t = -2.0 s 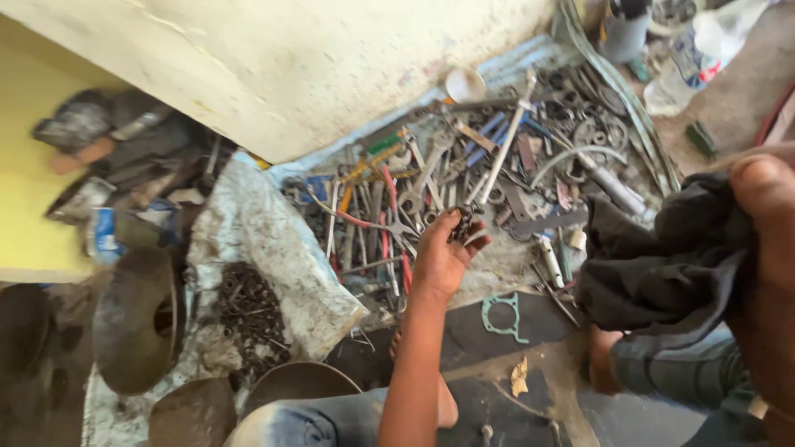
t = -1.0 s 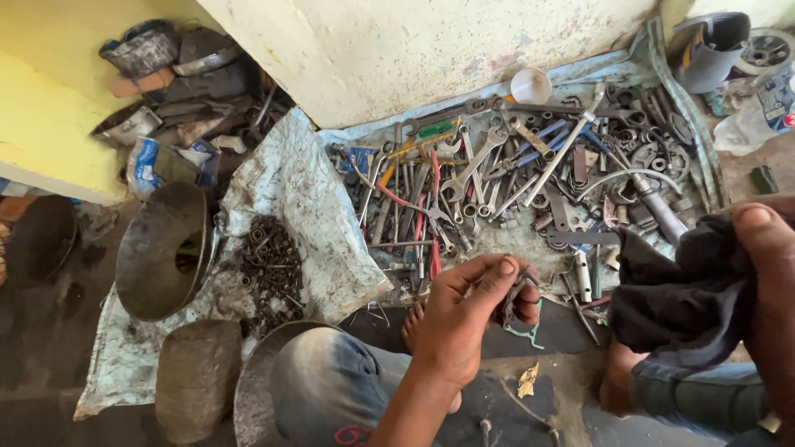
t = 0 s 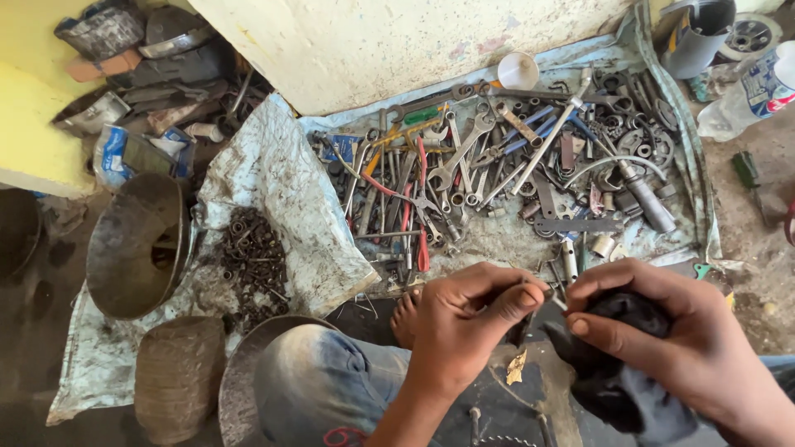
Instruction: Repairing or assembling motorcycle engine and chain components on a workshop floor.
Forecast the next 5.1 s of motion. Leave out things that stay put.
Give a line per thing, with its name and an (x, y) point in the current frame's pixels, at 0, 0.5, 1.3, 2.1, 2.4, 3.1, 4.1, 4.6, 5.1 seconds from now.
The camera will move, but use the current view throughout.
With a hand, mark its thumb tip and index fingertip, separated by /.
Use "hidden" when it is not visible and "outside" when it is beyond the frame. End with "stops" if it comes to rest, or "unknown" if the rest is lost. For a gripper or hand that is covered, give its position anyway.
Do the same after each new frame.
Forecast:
short metal roller chain piece: (522, 320) (551, 333) (543, 351) (537, 300) (545, 292) (544, 302) (503, 298) (507, 315) (513, 338)
dark cloth rag: (621, 366) (610, 380) (588, 390) (600, 360) (614, 366) (637, 309) (615, 428) hidden hidden
left hand: (533, 295)/(538, 285) (562, 346)/(544, 311) (541, 327)/(531, 321) (532, 320)/(521, 284) (527, 300)/(519, 285) (494, 253)/(576, 266) (498, 281)/(517, 255) unknown
right hand: (584, 331)/(585, 298) (560, 376)/(588, 332) (549, 378)/(562, 339) (571, 327)/(587, 292) (645, 266)/(626, 274) (681, 242)/(683, 208) (575, 325)/(558, 351) unknown

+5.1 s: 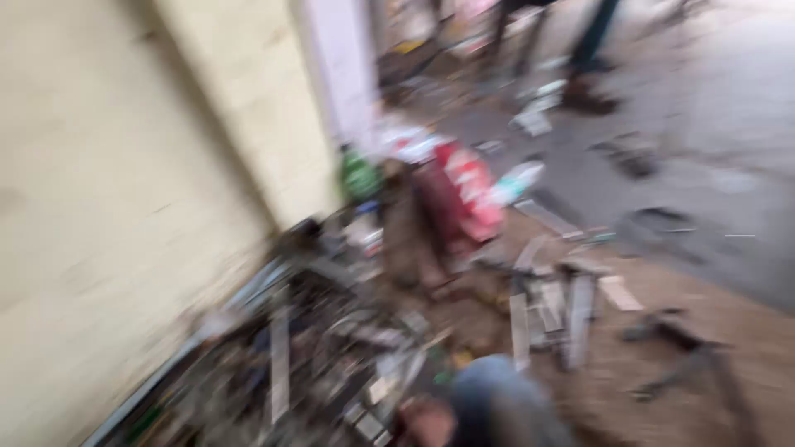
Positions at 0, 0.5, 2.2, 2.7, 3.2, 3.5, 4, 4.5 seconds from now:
dark cloth rag: hidden hidden hidden hidden hidden (532, 442) outside outside
left hand: outside/(326, 418) outside/(316, 424) outside outside outside outside outside outside
right hand: (444, 416)/(445, 413) outside unknown

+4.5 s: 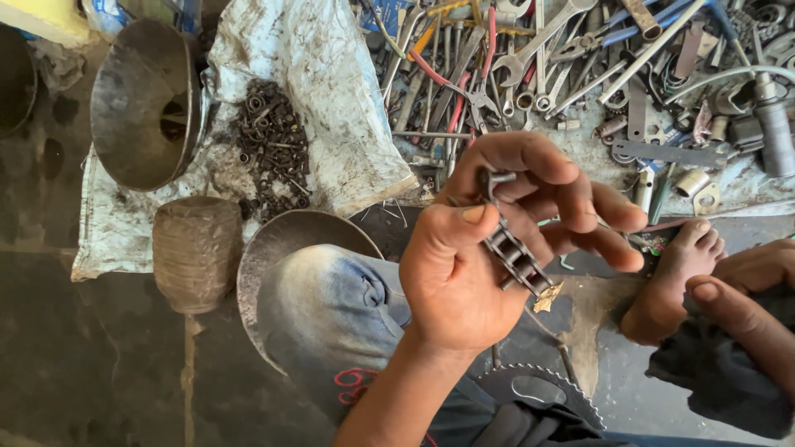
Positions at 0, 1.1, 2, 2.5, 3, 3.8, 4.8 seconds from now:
short metal roller chain piece: (512, 246) (506, 257) (505, 258) (454, 273) (469, 271) (510, 211) (471, 98)
dark cloth rag: (723, 366) (721, 367) (720, 367) (726, 378) (725, 380) (724, 371) (623, 257)
left hand: (484, 210)/(538, 213) (450, 212)/(545, 253) (446, 209)/(542, 273) (431, 232)/(490, 367) (437, 232)/(502, 364) (455, 176)/(510, 232) (470, 158)/(453, 146)
right hand: (705, 300)/(706, 293) (704, 318)/(688, 292) (696, 299)/(707, 294) (706, 311)/(694, 293) (700, 301)/(700, 291) (689, 301)/(695, 295) (588, 217)/(609, 221)

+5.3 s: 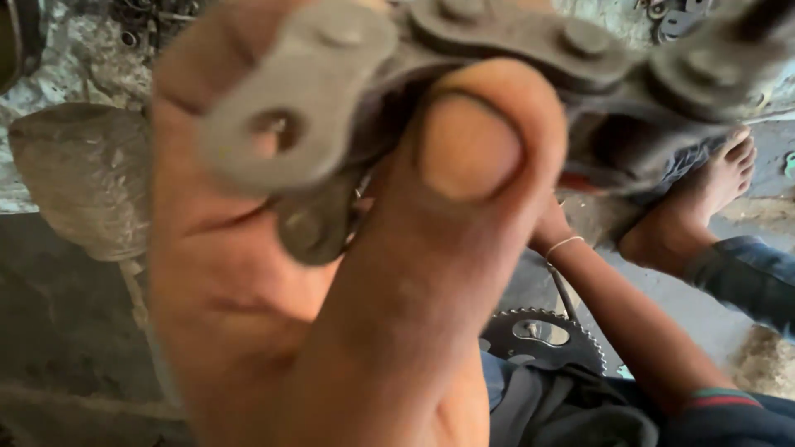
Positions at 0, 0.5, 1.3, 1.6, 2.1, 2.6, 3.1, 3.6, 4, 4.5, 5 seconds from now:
short metal roller chain piece: hidden hidden hidden hidden (769, 231) (719, 196) (782, 235) (789, 263) (786, 258) (789, 261) (769, 241)
right hand: (495, 209)/(499, 187) (505, 217)/(498, 210) outside outside outside outside outside outside outside outside outside

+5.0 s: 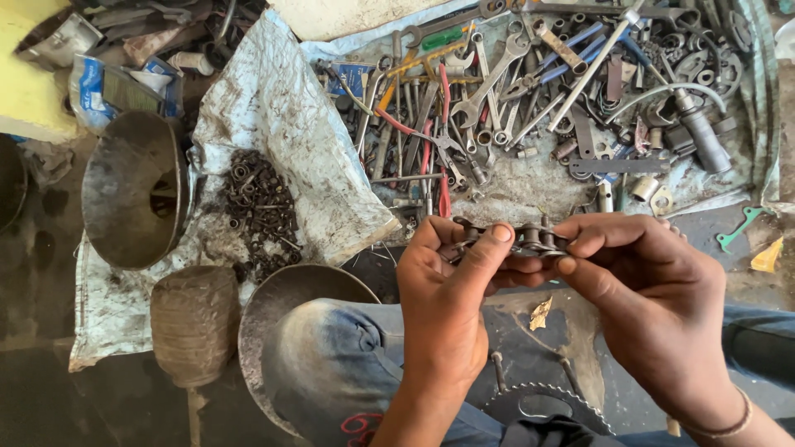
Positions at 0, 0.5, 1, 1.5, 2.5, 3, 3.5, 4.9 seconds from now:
short metal roller chain piece: (522, 240) (540, 237) (555, 268) (561, 271) (580, 242) (594, 231) (573, 249) (573, 364)
small chain link side plate: (554, 253) (573, 251) (576, 285) (578, 291) (593, 259) hidden hidden hidden
left hand: (498, 230)/(476, 237) (520, 239)/(490, 243) (571, 303)/(539, 245) (562, 298)/(543, 255) (566, 285)/(539, 251) (575, 302)/(570, 252) (570, 284)/(551, 234) (543, 379)/(569, 333)
right hand: (577, 266)/(584, 249) (599, 261)/(603, 244) (599, 286)/(613, 273) (597, 293)/(617, 278) (611, 272)/(655, 253) (595, 256)/(633, 274) (582, 300)/(593, 306) (588, 379)/(618, 353)

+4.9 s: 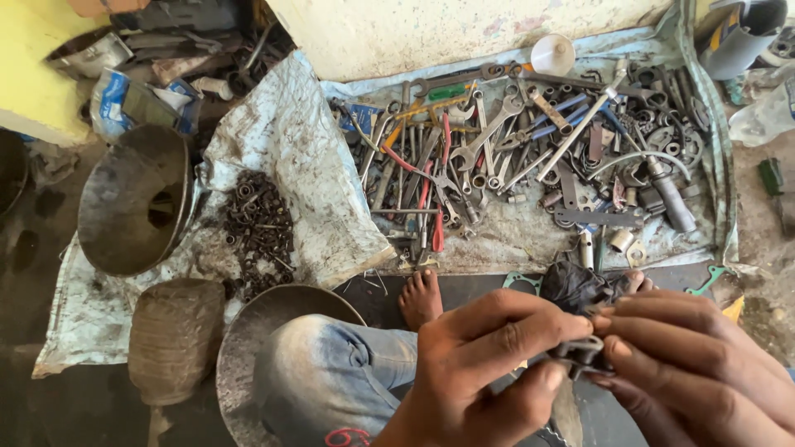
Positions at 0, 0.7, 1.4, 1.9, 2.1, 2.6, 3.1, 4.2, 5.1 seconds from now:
short metal roller chain piece: (578, 354) (576, 357) (556, 334) (594, 347) (612, 357) (625, 384) (618, 386) (620, 392) (619, 399)
small chain link side plate: hidden hidden (595, 381) (638, 372) hidden hidden hidden hidden hidden
left hand: (554, 364)/(577, 320) (518, 344)/(536, 330) (489, 322)/(501, 302) (541, 368)/(543, 345) (562, 385)/(561, 366) (559, 398)/(575, 383) (556, 419)/(571, 401) (547, 429)/(566, 405) (543, 437)/(564, 431)
right hand: (588, 375)/(614, 346) (642, 381)/(643, 300) (620, 395)/(620, 313) (606, 377)/(595, 310) (595, 379)/(592, 327) (610, 382)/(611, 355) (615, 378)/(605, 352) (618, 386)/(613, 358) (617, 395)/(611, 366)

